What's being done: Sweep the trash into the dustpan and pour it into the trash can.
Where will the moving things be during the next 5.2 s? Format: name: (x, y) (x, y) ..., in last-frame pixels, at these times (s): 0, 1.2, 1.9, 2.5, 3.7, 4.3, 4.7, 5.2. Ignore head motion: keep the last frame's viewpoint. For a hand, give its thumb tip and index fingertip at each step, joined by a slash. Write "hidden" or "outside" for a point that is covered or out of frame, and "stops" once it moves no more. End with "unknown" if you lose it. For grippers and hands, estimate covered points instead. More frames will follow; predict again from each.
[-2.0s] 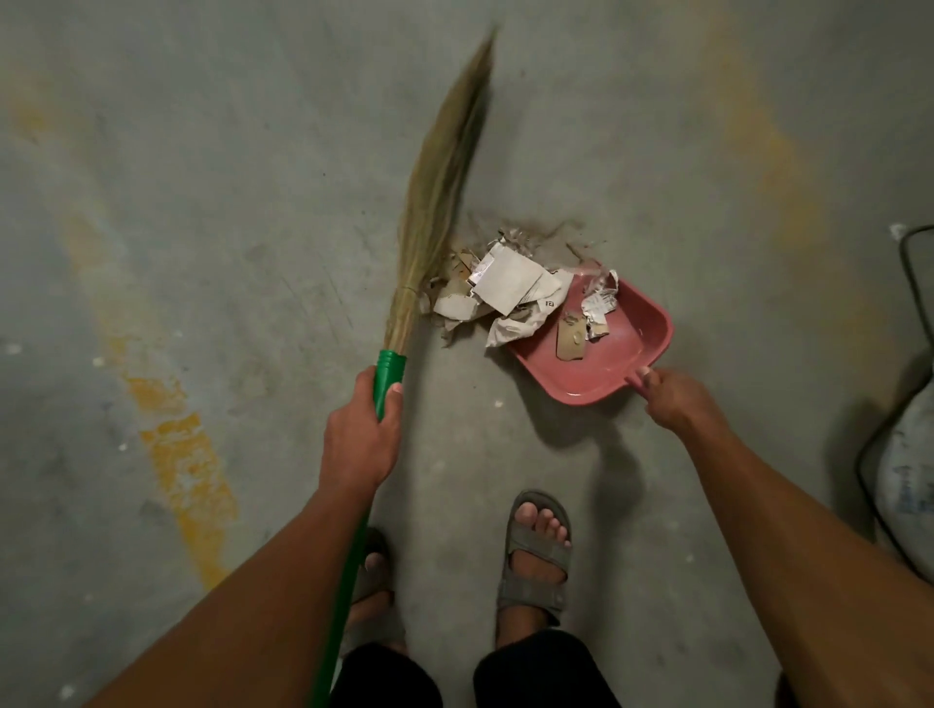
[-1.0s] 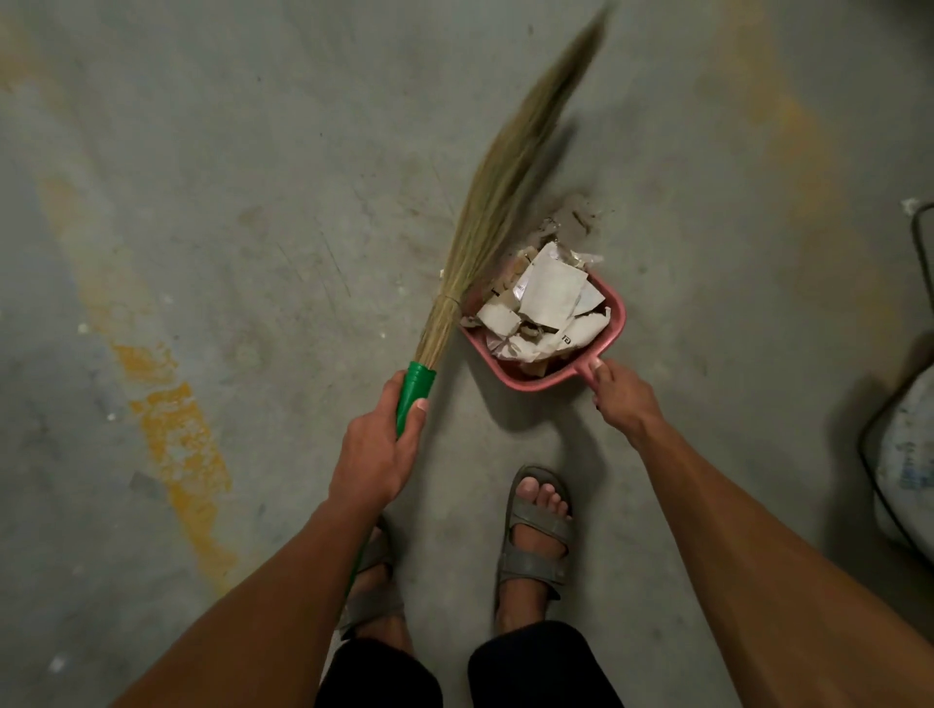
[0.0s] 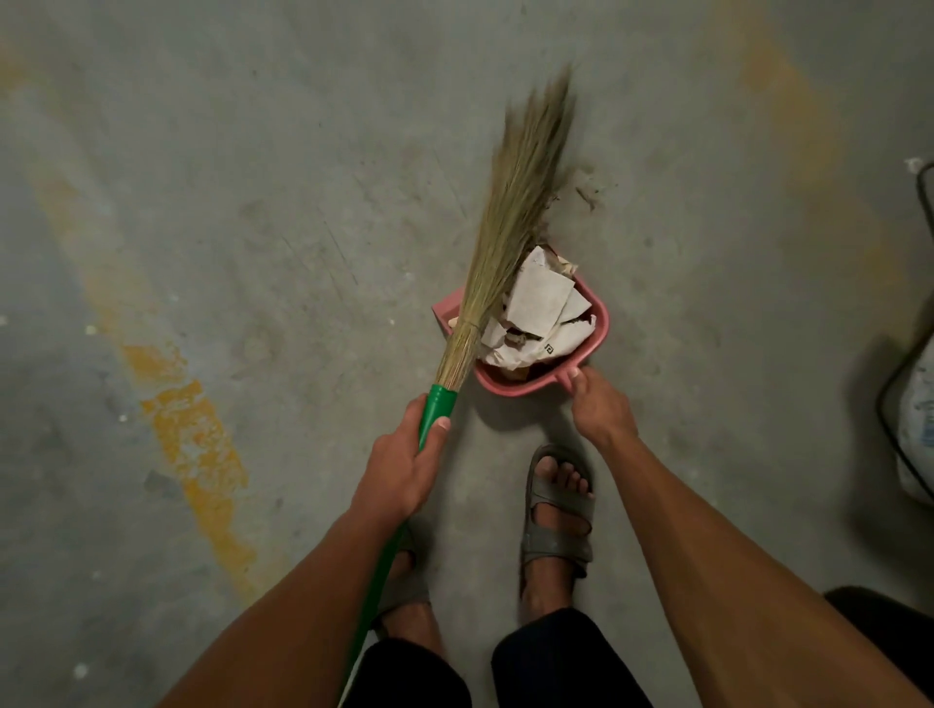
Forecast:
grass broom with green handle: (451, 372) (461, 403) (461, 292) (497, 384) (574, 277) (576, 356) (561, 327) (492, 310)
pink plastic dustpan: (528, 328) (565, 335) (642, 369) (654, 329) (716, 385) (737, 343) (696, 334) (686, 388)
pile of paper and cardboard scraps: (534, 309) (574, 321) (648, 355) (657, 320) (717, 375) (742, 331) (702, 322) (685, 377)
left hand: (442, 418)/(432, 390) (453, 449)/(440, 417) (459, 324)/(439, 291) (479, 415)/(476, 381) (576, 294)/(566, 256) (575, 370)/(581, 325) (558, 344)/(560, 295) (503, 323)/(484, 280)
right hand: (579, 369)/(570, 385) (615, 377)/(606, 392) (702, 422)/(689, 441) (692, 384)/(673, 399) (790, 433)/(773, 448) (787, 385)/(771, 396) (750, 390)/(727, 402) (759, 438)/(737, 454)

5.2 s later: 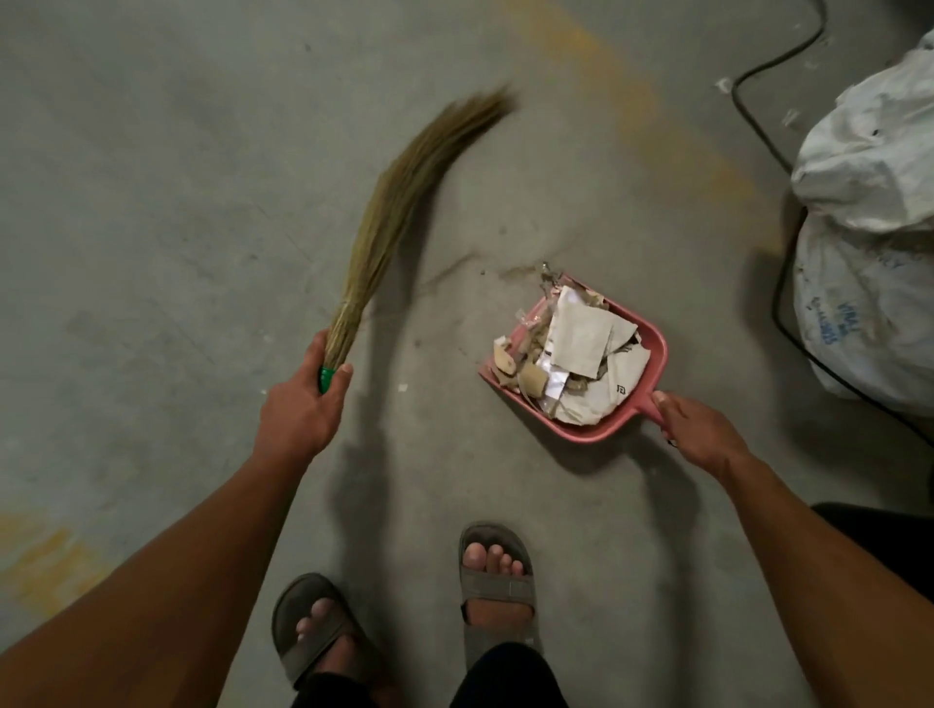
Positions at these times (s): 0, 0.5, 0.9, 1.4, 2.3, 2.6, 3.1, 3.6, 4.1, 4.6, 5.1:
grass broom with green handle: (336, 350) (418, 410) (412, 439) (425, 426) (499, 428) (546, 413) (693, 506) (838, 604) (873, 613) (857, 606) (864, 619)
pink plastic dustpan: (579, 362) (578, 332) (595, 369) (620, 377) (710, 362) (797, 398) outside outside outside outside outside
pile of paper and cardboard scraps: (575, 352) (574, 315) (595, 353) (617, 364) (699, 351) (779, 382) outside outside outside outside outside
left hand: (349, 361)/(319, 322) (423, 428)/(410, 384) (415, 456)/(405, 407) (427, 444)/(417, 402) (502, 454)/(504, 387) (552, 440)/(544, 367) (709, 550)/(692, 456) (853, 661)/(812, 555) (897, 670)/(842, 563) (879, 661)/(830, 554) (885, 678)/(835, 564)
right hand: (659, 390)/(649, 412) (640, 349)/(635, 367) (665, 405)/(655, 422) (695, 413)/(686, 425) (755, 446)/(725, 477) (856, 511)/(798, 537) outside outside outside outside outside

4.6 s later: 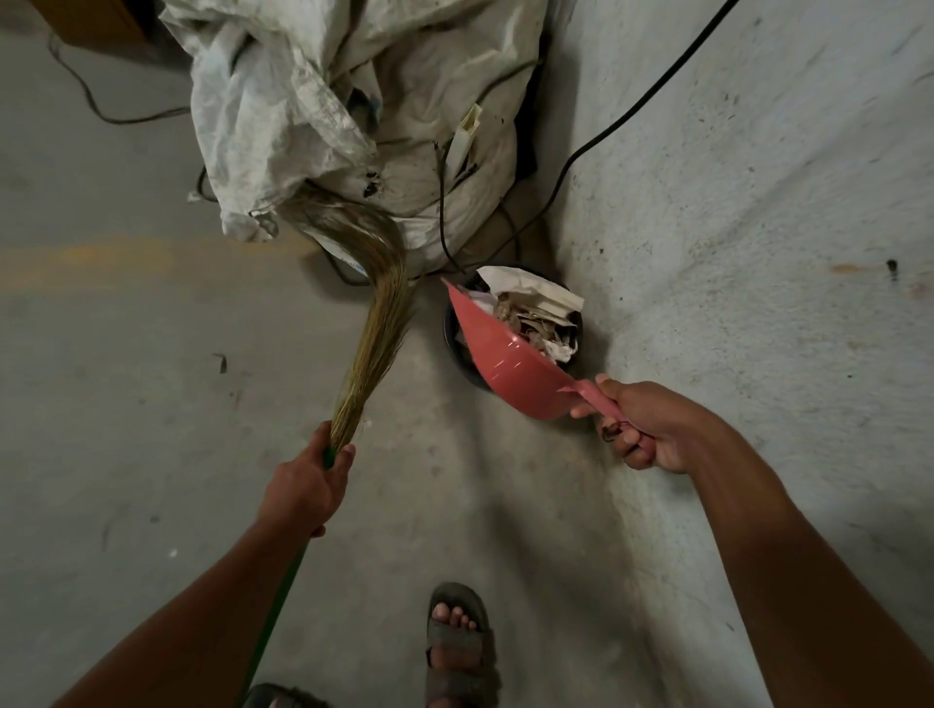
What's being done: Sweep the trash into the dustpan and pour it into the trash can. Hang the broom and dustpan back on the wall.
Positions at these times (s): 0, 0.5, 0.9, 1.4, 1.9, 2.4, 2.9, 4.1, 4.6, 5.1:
grass broom with green handle: (343, 429) (339, 435) (342, 439) (345, 443) (359, 445) (359, 448) (351, 460) (354, 463) (368, 509) (450, 696)
pink plastic dustpan: (514, 358) (491, 366) (492, 359) (625, 302) (563, 311) (522, 301) (572, 308) (560, 320) (588, 438) outside
pile of paper and cardboard scraps: (531, 311) (498, 327) stops
left hand: (353, 445)/(327, 417) (350, 452)/(323, 422) (353, 457)/(325, 428) (358, 458)/(331, 432) (371, 456)/(344, 433) (371, 461)/(345, 438) (361, 476)/(334, 449) (361, 493)/(341, 477) (365, 563)/(354, 515) outside/(438, 684)
right hand: (601, 376)/(579, 415) (582, 397)/(556, 438) (580, 406)/(545, 445) (639, 347)/(643, 379) (548, 371)/(564, 374) (506, 372)/(516, 363) (551, 387)/(568, 396) (548, 400)/(565, 406) (565, 515)/(579, 516) outside

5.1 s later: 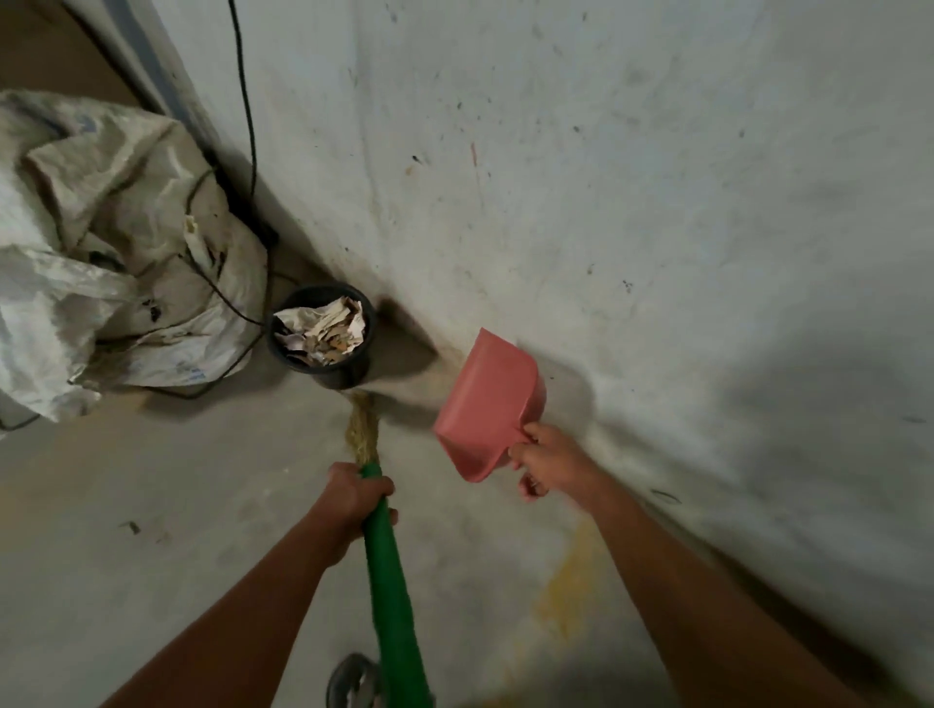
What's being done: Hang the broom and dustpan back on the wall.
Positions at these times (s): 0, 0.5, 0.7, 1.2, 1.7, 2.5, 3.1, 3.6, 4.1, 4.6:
grass broom with green handle: (369, 467) (464, 498) (516, 483) (771, 269) hidden hidden hidden hidden hidden hidden
pink plastic dustpan: (490, 404) (601, 481) (673, 448) outside hidden hidden hidden hidden hidden hidden
left hand: (390, 492)/(364, 471) (524, 521)/(516, 512) (602, 528)/(626, 536) outside unknown
right hand: (519, 458)/(517, 456) (674, 575)/(671, 579) (771, 574)/(759, 558) unknown

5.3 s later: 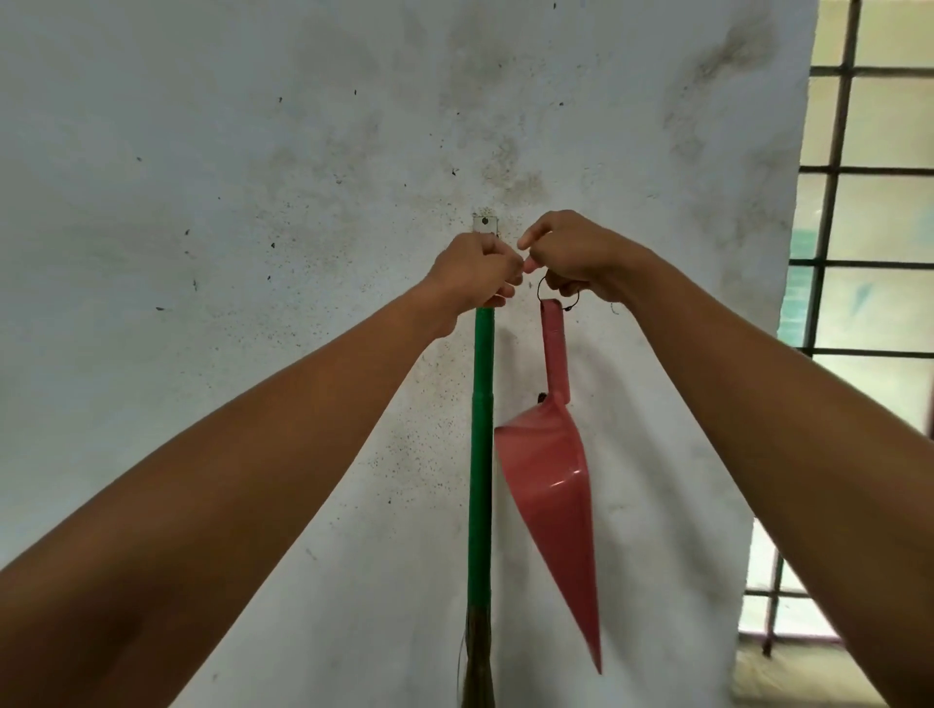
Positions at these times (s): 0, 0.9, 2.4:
pink plastic dustpan: (555, 496) (479, 491) (479, 438)
left hand: (512, 265)/(519, 266) (513, 261)/(491, 270) (452, 323)/(455, 319)
right hand: (547, 253)/(528, 254) (509, 246)/(496, 216) (506, 314)/(504, 299)

